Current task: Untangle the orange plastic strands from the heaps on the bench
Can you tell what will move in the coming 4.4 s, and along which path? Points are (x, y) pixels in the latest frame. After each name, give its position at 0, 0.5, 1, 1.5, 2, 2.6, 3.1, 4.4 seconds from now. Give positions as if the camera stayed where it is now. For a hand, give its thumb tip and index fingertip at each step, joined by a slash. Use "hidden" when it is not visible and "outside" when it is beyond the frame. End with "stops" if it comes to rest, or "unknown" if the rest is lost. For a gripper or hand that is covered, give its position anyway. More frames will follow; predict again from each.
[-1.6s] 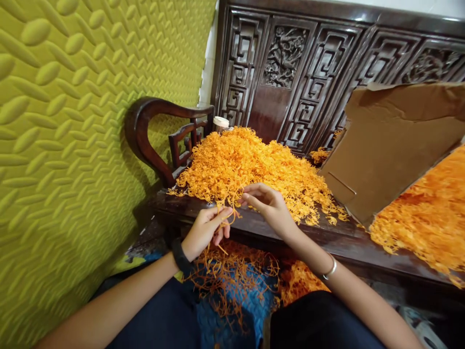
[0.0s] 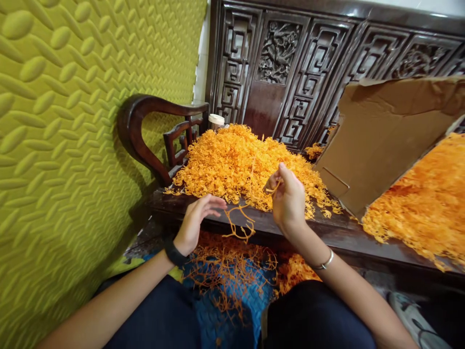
bare orange plastic strand: (241, 219) (230, 227) hidden hidden hidden hidden hidden hidden
leafy orange plastic strand bunch: hidden hidden hidden hidden hidden (365, 262) (354, 252) (333, 261)
left hand: (210, 196)/(224, 205) (184, 188)/(203, 209) (211, 201)/(227, 221) (264, 254)/(248, 263) (256, 258)/(239, 267) (313, 262)/(304, 260) (352, 251)/(352, 260) (363, 255)/(360, 268)
right hand: (283, 165)/(279, 181) (233, 194)/(242, 208) (291, 181)/(284, 192) (287, 269)/(285, 267) (295, 264)/(296, 256) (378, 248)/(372, 249) (384, 254)/(384, 246) (333, 288)/(336, 267)

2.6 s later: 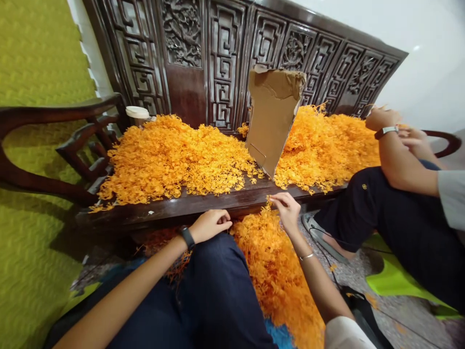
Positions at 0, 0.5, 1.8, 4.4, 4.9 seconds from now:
leafy orange plastic strand bunch: (267, 209) (260, 206) (256, 215) (259, 237) (209, 213)
left hand: (233, 223)/(231, 224) (262, 205)/(264, 211) (256, 208)/(256, 216) (250, 235)/(250, 239) (219, 183)/(219, 198)
right hand: (273, 199)/(271, 200) (267, 203)/(268, 198) (265, 230)/(265, 216) unknown

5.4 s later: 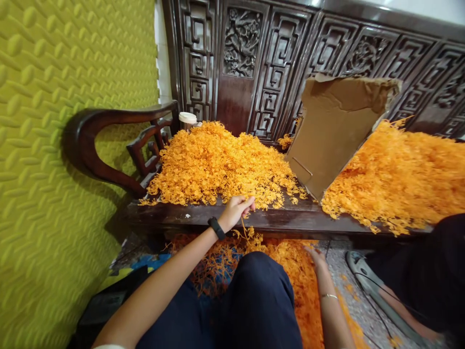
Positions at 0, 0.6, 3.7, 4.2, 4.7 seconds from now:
leafy orange plastic strand bunch: (248, 231) (240, 240) hidden hidden (142, 234)
left hand: (257, 195)/(254, 210) (238, 192)/(241, 196) unknown
right hand: (301, 239)/(301, 235) (291, 247)/(270, 229) (218, 331)/(213, 331) (214, 338)/(216, 348) (190, 242)/(178, 244)

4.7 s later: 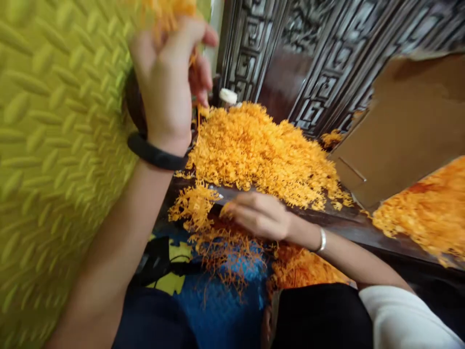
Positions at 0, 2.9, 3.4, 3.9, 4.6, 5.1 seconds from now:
leafy orange plastic strand bunch: (195, 199) (264, 187) (270, 198) (287, 226) (244, 246) (246, 217)
left hand: (191, 33)/(208, 43) (299, 21)/(315, 37) outside unknown

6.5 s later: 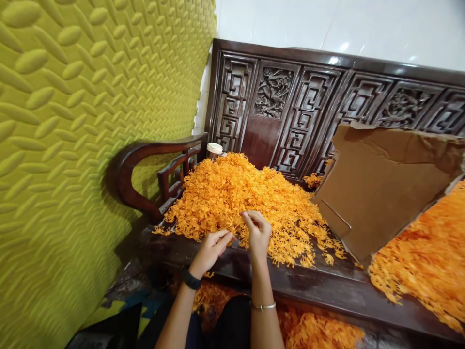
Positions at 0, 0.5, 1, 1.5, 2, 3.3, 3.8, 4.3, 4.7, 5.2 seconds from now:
leafy orange plastic strand bunch: (206, 294) (247, 247) (219, 302) (223, 305) (248, 250) (230, 309) (235, 251) (228, 259) (226, 273) (216, 309)
left hand: (234, 234)/(236, 245) (252, 243)/(246, 257) (233, 242)/(237, 251) (245, 252)/(245, 262) (246, 254)/(246, 265) (242, 249)/(240, 243) (243, 250)/(243, 243) (240, 249)/(242, 253) (217, 241)/(236, 236) (182, 241)/(207, 234)
right hand: (242, 214)/(239, 217) (264, 216)/(262, 217) (285, 215)/(289, 209) (237, 213)/(228, 220) (265, 207)/(269, 229) (248, 212)/(241, 217) (274, 216)/(253, 217) (402, 272)/(350, 240) (283, 215)/(272, 210) (213, 229)/(199, 242)

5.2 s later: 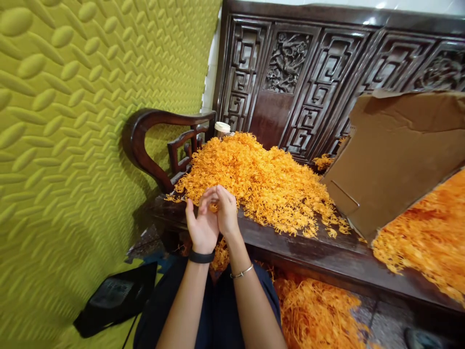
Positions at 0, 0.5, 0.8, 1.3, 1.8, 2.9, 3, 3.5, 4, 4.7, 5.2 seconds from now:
leafy orange plastic strand bunch: (219, 252) (236, 214) (253, 217) (249, 217) (220, 241) (214, 242) (214, 242) (224, 250) (231, 203) (253, 221) (220, 209)
left hand: (190, 199)/(213, 196) (241, 203)/(234, 219) (253, 209)/(252, 221) (247, 210)/(249, 223) (210, 195)/(222, 203) (178, 202)/(199, 191) (186, 199)/(203, 190) (236, 205)/(232, 221) (231, 205)/(231, 205) (250, 221)/(248, 231) (228, 208)/(228, 212)
right hand: (219, 187)/(206, 198) (278, 181)/(270, 196) (334, 191)/(306, 220) (327, 196)/(293, 222) (323, 189)/(300, 185) (226, 182)/(216, 189) (226, 182)/(215, 188) (266, 177)/(241, 184) (250, 179)/(239, 187) (379, 202)/(352, 210) (250, 174)/(232, 187)

